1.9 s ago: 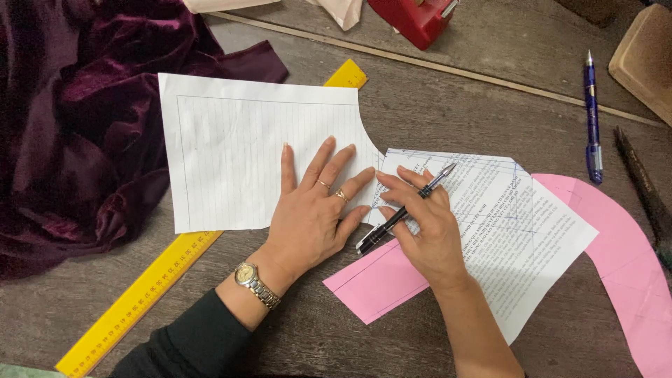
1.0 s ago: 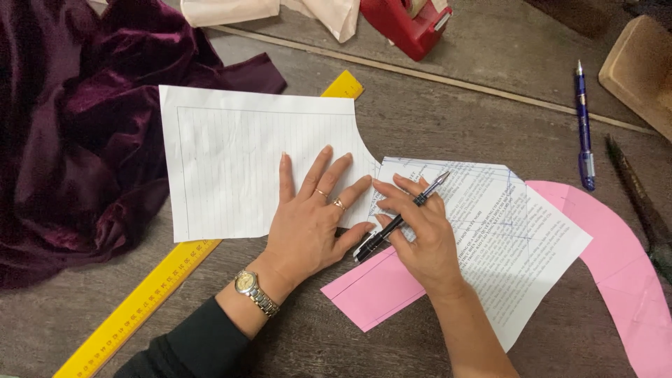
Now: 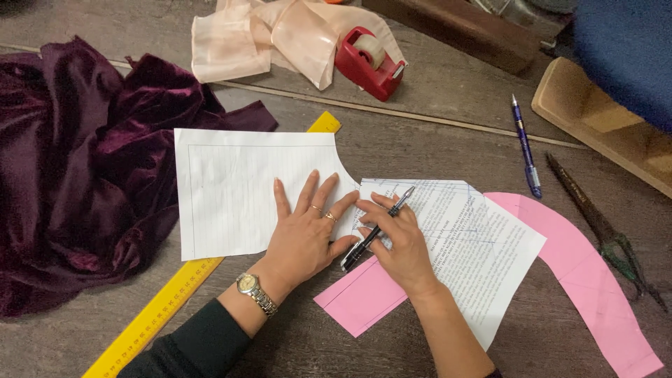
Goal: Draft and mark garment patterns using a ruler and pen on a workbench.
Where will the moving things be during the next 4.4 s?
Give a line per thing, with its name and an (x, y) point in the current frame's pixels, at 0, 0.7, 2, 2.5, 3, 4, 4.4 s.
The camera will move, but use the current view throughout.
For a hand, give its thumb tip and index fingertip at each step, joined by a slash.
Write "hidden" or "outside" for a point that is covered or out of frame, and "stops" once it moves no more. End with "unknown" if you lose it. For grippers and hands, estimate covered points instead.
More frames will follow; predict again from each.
black pen: (378, 228) (379, 230) (426, 191) (429, 189) (427, 190) (437, 190) (429, 192)
right hand: (357, 231)/(360, 223) (358, 233)/(363, 227) (391, 184)/(384, 175) (392, 183)/(390, 181) (390, 186)/(390, 184) (404, 181)/(399, 181) (395, 187)/(392, 186)

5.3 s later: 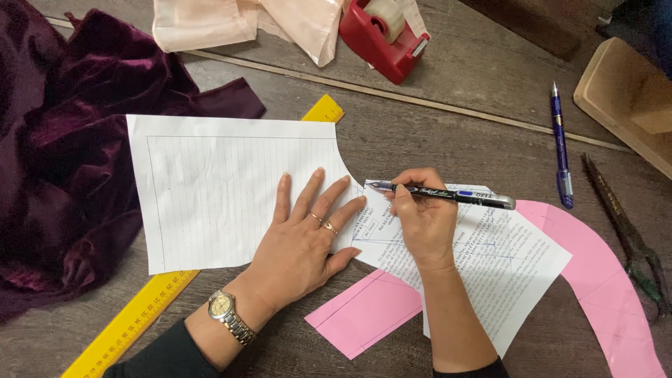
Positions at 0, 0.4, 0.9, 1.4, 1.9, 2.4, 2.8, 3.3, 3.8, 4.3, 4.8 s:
black pen: (441, 194) (440, 194) (441, 194) (441, 195) (442, 193) (442, 194) (442, 194) (442, 193) (442, 193) (457, 213) (526, 268)
printed text paper pattern piece: (463, 255) (463, 255) (463, 255) (463, 255) (463, 255) (463, 255) (463, 255) (463, 255) (463, 255) (463, 255) (434, 234)
left hand: (358, 252)/(361, 198) (359, 252)/(361, 199) (359, 252)/(361, 200) (359, 252)/(363, 199) (360, 253)/(362, 200) (360, 252)/(362, 199) (359, 252)/(363, 199) (359, 252)/(363, 199) (360, 251)/(364, 199) (360, 257)/(365, 207) (346, 225)/(351, 176)
right hand: (399, 187)/(395, 184) (398, 188)/(394, 184) (398, 188)/(394, 184) (398, 188)/(394, 184) (397, 187)/(395, 184) (398, 187)/(395, 185) (398, 187)/(396, 184) (398, 187)/(396, 184) (398, 187)/(396, 184) (419, 196)/(416, 191) (514, 243)/(528, 237)

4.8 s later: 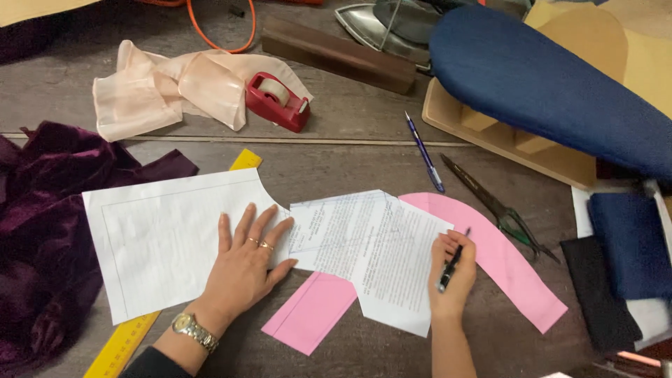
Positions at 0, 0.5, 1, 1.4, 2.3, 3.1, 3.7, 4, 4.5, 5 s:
black pen: (454, 260) (474, 254) (473, 265) (475, 271) (460, 285) (389, 269) (396, 252) (397, 255) (399, 254) (402, 252)
yellow ruler: (139, 324) (139, 324) (139, 324) (175, 245) (107, 216) (240, 258) (258, 248) (257, 246) (253, 240) (252, 238)
white lined paper pattern piece: (184, 242) (193, 226) (179, 213) (143, 170) stops
printed text paper pattern piece: (376, 252) (385, 239) (385, 246) (388, 253) (369, 264) (357, 277) stops
left hand: (294, 262)/(289, 220) (304, 243)/(299, 204) (228, 247)/(231, 211) (186, 253)/(166, 225) (112, 216)/(115, 226) (276, 291)/(264, 303) (259, 255)/(259, 232) (268, 257)/(266, 237) (263, 252)/(266, 242) (260, 252)/(268, 243)
right hand: (439, 243)/(448, 234) (453, 236)/(468, 236) (456, 247)/(460, 244) (457, 254)/(460, 253) (444, 265)/(445, 262) (366, 270)/(369, 251) (375, 251)/(379, 231) (368, 253)/(382, 234) (372, 251)/(385, 234) (373, 250)/(388, 233)

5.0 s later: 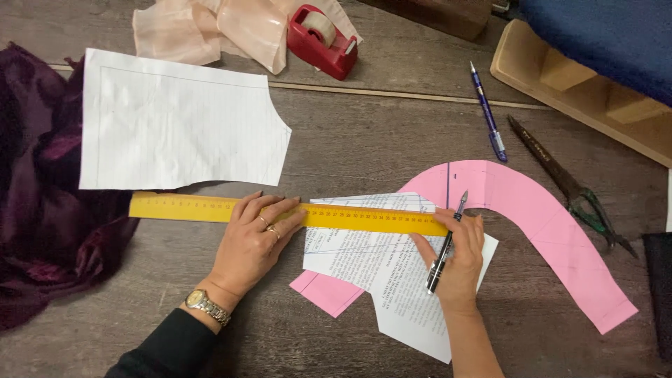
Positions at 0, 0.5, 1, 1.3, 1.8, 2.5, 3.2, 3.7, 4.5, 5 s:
black pen: (447, 242) (454, 241) (456, 240) (470, 244) (480, 248) (477, 245) stops
right hand: (414, 235)/(434, 219) (417, 231)/(445, 216) (420, 230)/(446, 214) (462, 228)/(463, 218) (481, 232)/(477, 222) (473, 230)/(472, 221) stops

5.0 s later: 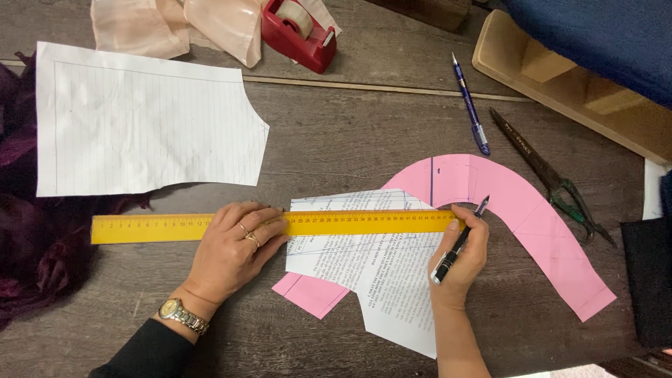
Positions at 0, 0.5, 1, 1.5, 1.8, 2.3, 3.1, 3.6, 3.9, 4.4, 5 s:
black pen: (461, 239) (461, 239) (459, 240) (459, 240) (459, 240) (455, 240) (492, 241) (466, 239) (462, 237) stops
right hand: (459, 222)/(456, 216) (459, 223)/(456, 215) (455, 222)/(452, 215) (455, 223)/(452, 214) (455, 223)/(452, 215) (450, 223)/(447, 216) (477, 218)/(479, 213) (450, 219)/(454, 215) (444, 218)/(454, 215) stops

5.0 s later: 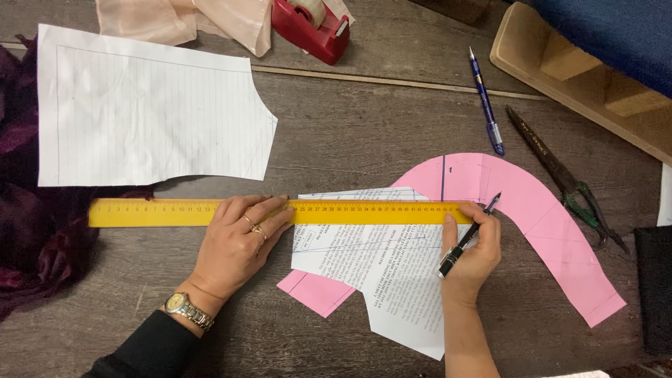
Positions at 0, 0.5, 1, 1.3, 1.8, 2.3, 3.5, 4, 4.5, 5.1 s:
yellow ruler: (284, 211) (283, 211) (284, 212) (284, 211) (284, 211) (284, 211) (288, 222) (288, 225) (288, 219) (288, 215)
left hand: (284, 221)/(291, 215) (286, 221)/(291, 215) (286, 221)/(291, 215) (286, 221)/(291, 215) (286, 221)/(292, 215) (286, 222)/(289, 216) (271, 237)/(265, 212) (274, 242)/(262, 212) (274, 237)/(271, 214) (278, 229)/(293, 220)

